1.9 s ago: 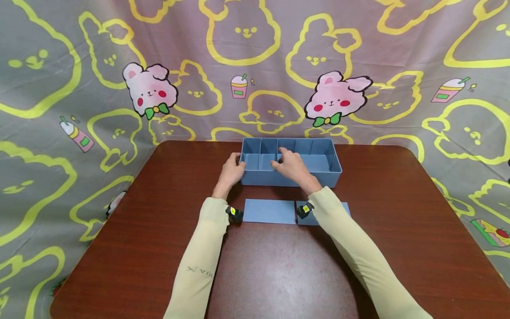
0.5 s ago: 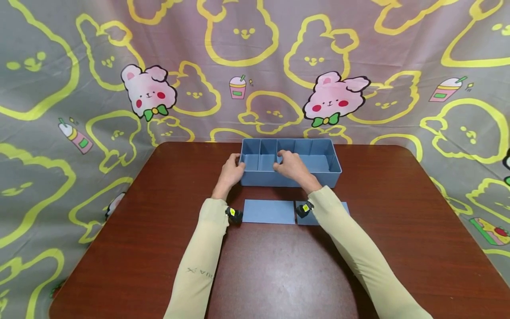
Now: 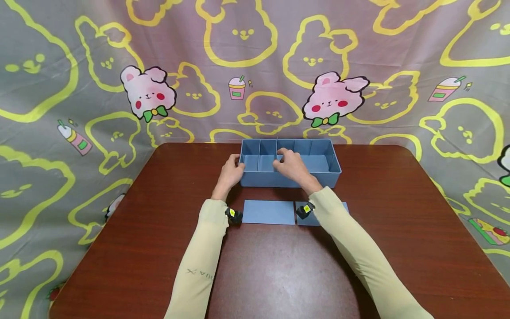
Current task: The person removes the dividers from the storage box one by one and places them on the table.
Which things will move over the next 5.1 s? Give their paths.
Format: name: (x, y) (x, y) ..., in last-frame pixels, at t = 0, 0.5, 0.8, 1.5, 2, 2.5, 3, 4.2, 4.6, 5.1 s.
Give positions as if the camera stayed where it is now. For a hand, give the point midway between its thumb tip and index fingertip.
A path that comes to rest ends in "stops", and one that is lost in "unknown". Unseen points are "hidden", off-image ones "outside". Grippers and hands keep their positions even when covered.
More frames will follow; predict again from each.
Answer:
blue plastic divider: (277, 153) (277, 150) (277, 148) (279, 145) (273, 142) (273, 142) (281, 146) (327, 146) (340, 154) (355, 158)
right hand: (276, 156) (277, 154) (278, 150) (279, 151) (285, 146) (287, 145) (298, 147) (345, 150) (359, 156) (373, 163)

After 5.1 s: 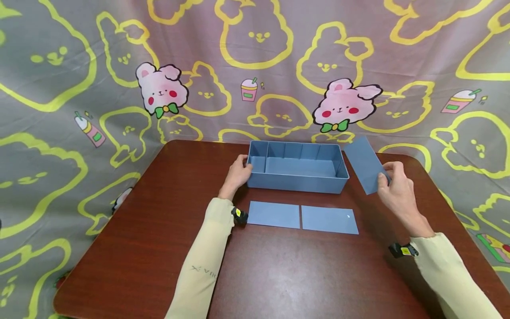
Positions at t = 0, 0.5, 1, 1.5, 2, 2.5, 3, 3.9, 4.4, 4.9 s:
blue plastic divider: (366, 165) (366, 177) (367, 184) (367, 186) (369, 189) (370, 193) stops
right hand: (384, 171) (383, 179) (380, 182) (377, 189) (377, 197) (376, 198) (374, 200) (368, 203) (369, 203) (374, 201)

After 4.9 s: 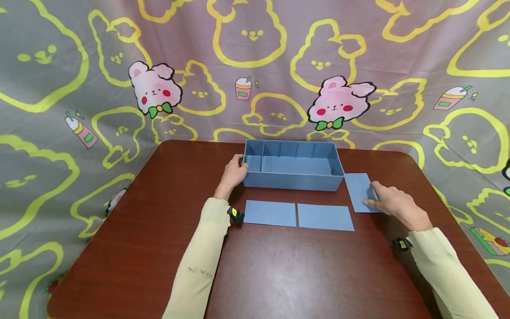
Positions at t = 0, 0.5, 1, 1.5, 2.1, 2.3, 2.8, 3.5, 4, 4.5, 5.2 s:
right hand: (369, 198) (368, 199) (360, 185) (347, 178) (317, 164) (309, 160) (288, 158) (275, 159) (270, 156) (267, 154) (263, 157)

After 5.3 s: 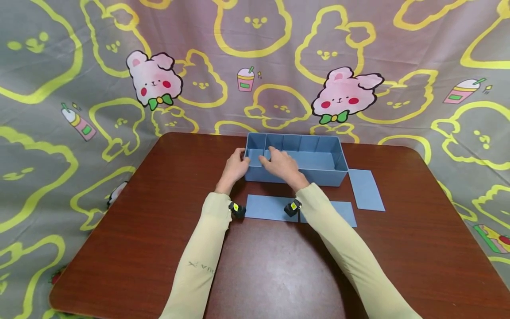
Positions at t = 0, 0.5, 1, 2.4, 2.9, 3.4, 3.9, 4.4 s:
right hand: (264, 152) (261, 159) (263, 165) (266, 162) (266, 157) (266, 154) (268, 153) (270, 148)

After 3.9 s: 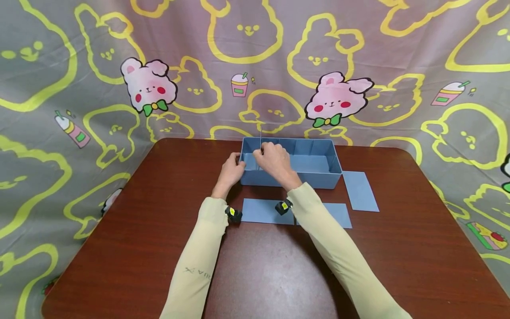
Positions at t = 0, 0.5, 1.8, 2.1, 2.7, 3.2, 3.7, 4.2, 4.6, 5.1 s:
blue plastic divider: (261, 145) (257, 143) (274, 148) (280, 152) (294, 156) (312, 160) (323, 157) (336, 156) (346, 154) (351, 156)
right hand: (262, 156) (265, 151) (285, 149) (290, 149) (305, 153) (323, 161) (334, 161) (344, 161) (352, 160) (357, 162)

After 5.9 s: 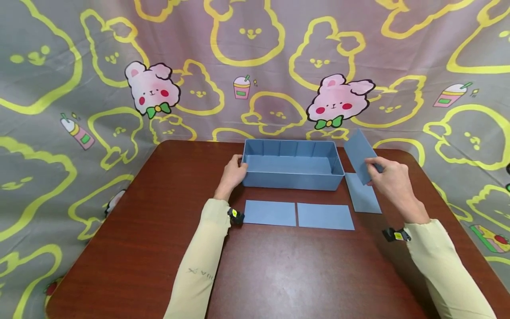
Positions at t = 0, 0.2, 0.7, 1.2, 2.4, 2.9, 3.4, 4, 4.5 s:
blue plastic divider: (362, 157) (365, 160) (370, 169) (377, 171) (385, 182) (389, 186) (392, 187) (391, 189) (390, 191)
right hand: (367, 162) (370, 165) (375, 175) (382, 176) (387, 190) (392, 193) (401, 188) (403, 192) (401, 196)

